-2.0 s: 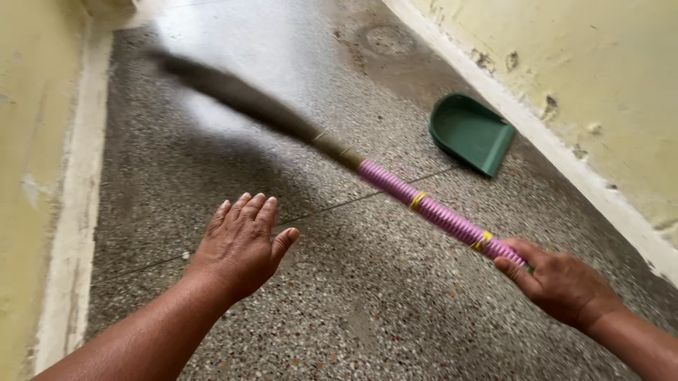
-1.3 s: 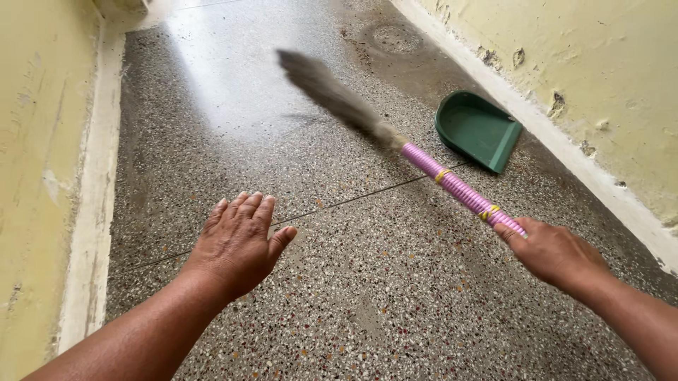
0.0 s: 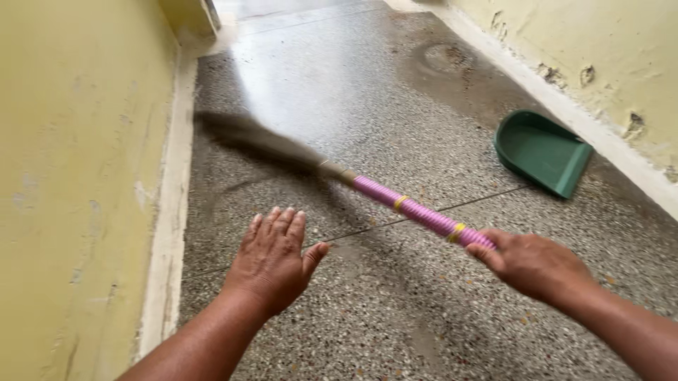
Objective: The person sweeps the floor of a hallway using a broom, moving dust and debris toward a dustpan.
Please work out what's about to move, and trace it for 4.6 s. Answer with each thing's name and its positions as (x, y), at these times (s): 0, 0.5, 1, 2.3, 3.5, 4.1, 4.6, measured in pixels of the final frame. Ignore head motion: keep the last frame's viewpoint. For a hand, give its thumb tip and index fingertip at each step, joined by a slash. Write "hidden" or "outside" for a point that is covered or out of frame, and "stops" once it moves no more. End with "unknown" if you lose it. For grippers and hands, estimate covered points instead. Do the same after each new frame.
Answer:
grass broom with pink handle: (359, 183) (339, 140) (283, 170) (243, 122) (236, 115) (304, 90) (230, 126)
left hand: (324, 246)/(300, 212) (277, 238)/(253, 205) (238, 213)/(211, 185) (179, 195)/(149, 171) (154, 181)/(122, 160) (171, 187)/(142, 165) (171, 195)/(142, 170)
right hand: (473, 253)/(476, 240) (455, 221)/(458, 210) (412, 219)/(418, 201) (331, 180)/(343, 183) (306, 185)/(306, 166) (321, 175)/(340, 154) (304, 197)/(304, 178)

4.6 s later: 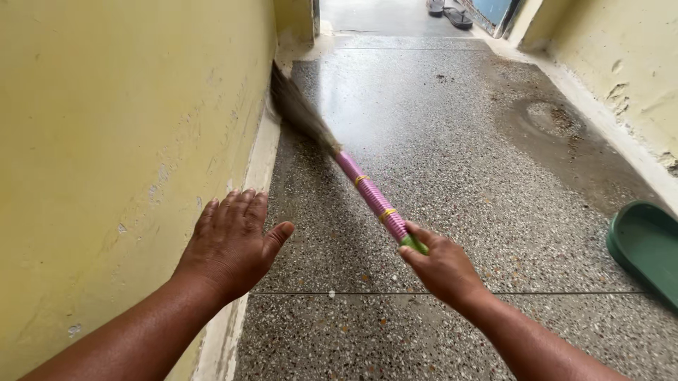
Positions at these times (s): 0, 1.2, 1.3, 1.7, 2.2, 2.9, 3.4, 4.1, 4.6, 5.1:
grass broom with pink handle: (342, 159) (364, 124) (335, 147) (376, 157) (460, 155) (329, 165) (430, 158) (446, 131) (378, 164) (484, 162)
left hand: (286, 229)/(258, 192) (282, 234)/(256, 198) (282, 234)/(256, 199) (281, 238)/(253, 203) (280, 242)/(253, 207) (295, 248)/(274, 208) (299, 246)/(274, 211) (308, 248)/(286, 212) (309, 252)/(285, 216) (303, 251)/(280, 217)
right hand: (405, 251)/(404, 227) (423, 232)/(430, 202) (414, 245)/(414, 218) (443, 251)/(442, 226) (475, 239)/(494, 220) (414, 270)/(415, 243) (469, 253)/(476, 235) (470, 249)/(487, 235) (446, 261)/(447, 238) (517, 254)/(530, 235)

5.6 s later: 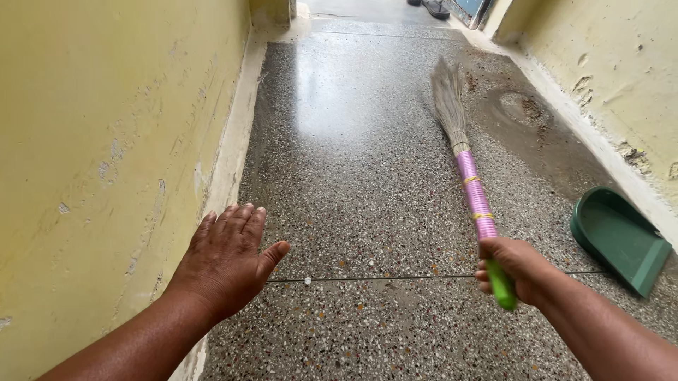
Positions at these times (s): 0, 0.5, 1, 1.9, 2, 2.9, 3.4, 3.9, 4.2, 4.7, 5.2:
grass broom with pink handle: (464, 159) (403, 134) (353, 173) (444, 148) (425, 138) (389, 159) (469, 109) (378, 66) (392, 66) (435, 25) outside
left hand: (281, 247)/(257, 210) (285, 245)/(262, 208) (291, 241)/(267, 205) (288, 235)/(259, 202) (293, 233)/(264, 201) (317, 215)/(280, 188) (359, 142)/(307, 124) (342, 27)/(295, 11) (338, 8)/outside outside outside
right hand: (477, 252)/(485, 256) (440, 243)/(444, 251) (426, 269)/(434, 253) (470, 247)/(475, 257) (459, 246)/(464, 249) (462, 245)/(468, 247) (513, 198)/(514, 223) (443, 140)/(442, 156) (445, 130)/(447, 148) (452, 83)/(455, 117) (353, 58)/(359, 81)

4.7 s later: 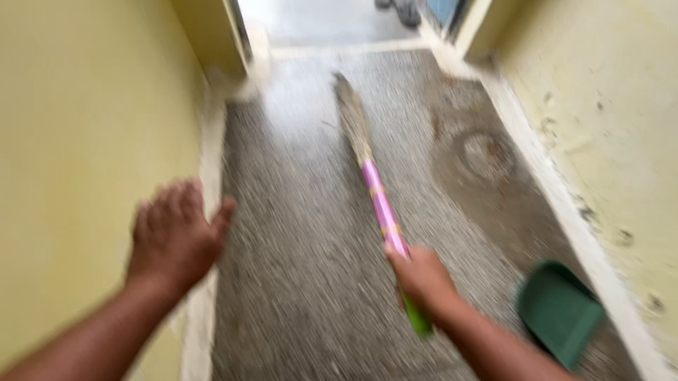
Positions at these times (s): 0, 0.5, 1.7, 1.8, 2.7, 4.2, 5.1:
grass broom with pink handle: (370, 169) (239, 166) (268, 135) (275, 137) (269, 138) (412, 155) (391, 176)
left hand: (228, 202)/(188, 178) (204, 161)/(169, 134) (217, 130)/(189, 110) (217, 133)/(186, 111) (225, 135)/(196, 112) (363, 175)/(344, 141) (356, 178)/(336, 143)
right hand: (384, 245)/(392, 268) (281, 252)/(294, 253) (279, 201)/(296, 213) (288, 207)/(297, 218) (288, 211)/(301, 195) (404, 215)/(415, 212) (388, 244)/(402, 237)

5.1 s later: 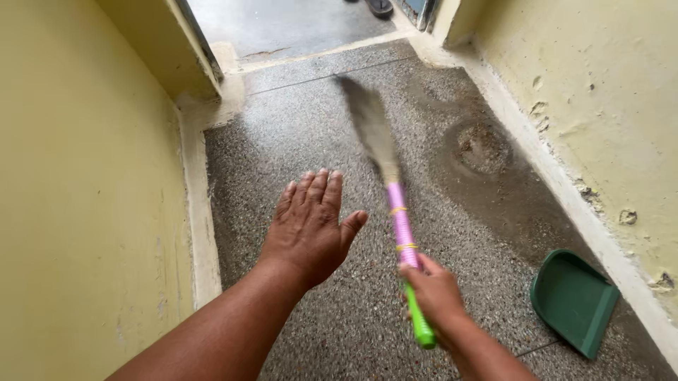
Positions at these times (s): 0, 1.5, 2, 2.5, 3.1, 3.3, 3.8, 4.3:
grass broom with pink handle: (394, 190) (480, 307) (536, 320) outside (521, 376) outside outside outside
left hand: (358, 214)/(331, 173) outside/(356, 378) outside outside outside outside outside outside
right hand: (401, 267)/(415, 253) outside outside outside outside outside outside outside

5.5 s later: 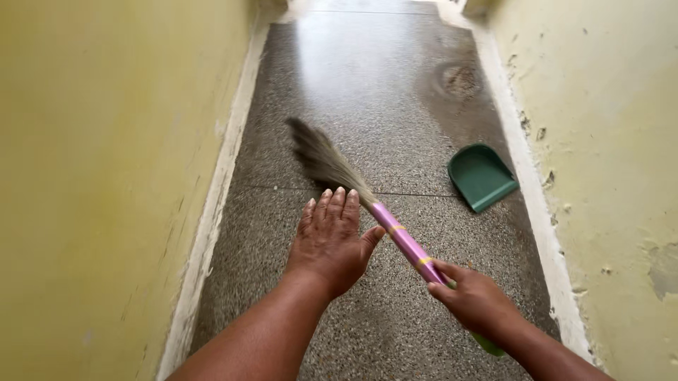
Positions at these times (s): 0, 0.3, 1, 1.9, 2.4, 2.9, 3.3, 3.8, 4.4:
grass broom with pink handle: (378, 210) (422, 211) (465, 205) (385, 214) (413, 178) (330, 149) (327, 189) (368, 172) (385, 150)
left hand: (377, 228)/(349, 192) (366, 232)/(337, 199) (371, 244)/(343, 208) (341, 229)/(317, 194) (306, 228)/(285, 200) (296, 231)/(277, 201) (296, 225)/(276, 199) (327, 205)/(302, 183) (326, 184)/(310, 159)
right hand: (428, 288)/(429, 265) (466, 280)/(468, 261) (483, 258)/(492, 249) (434, 290)/(438, 265) (436, 240)/(449, 223) (363, 238)/(377, 213) (366, 258)/(375, 238) (412, 244)/(420, 233) (399, 221)/(412, 220)

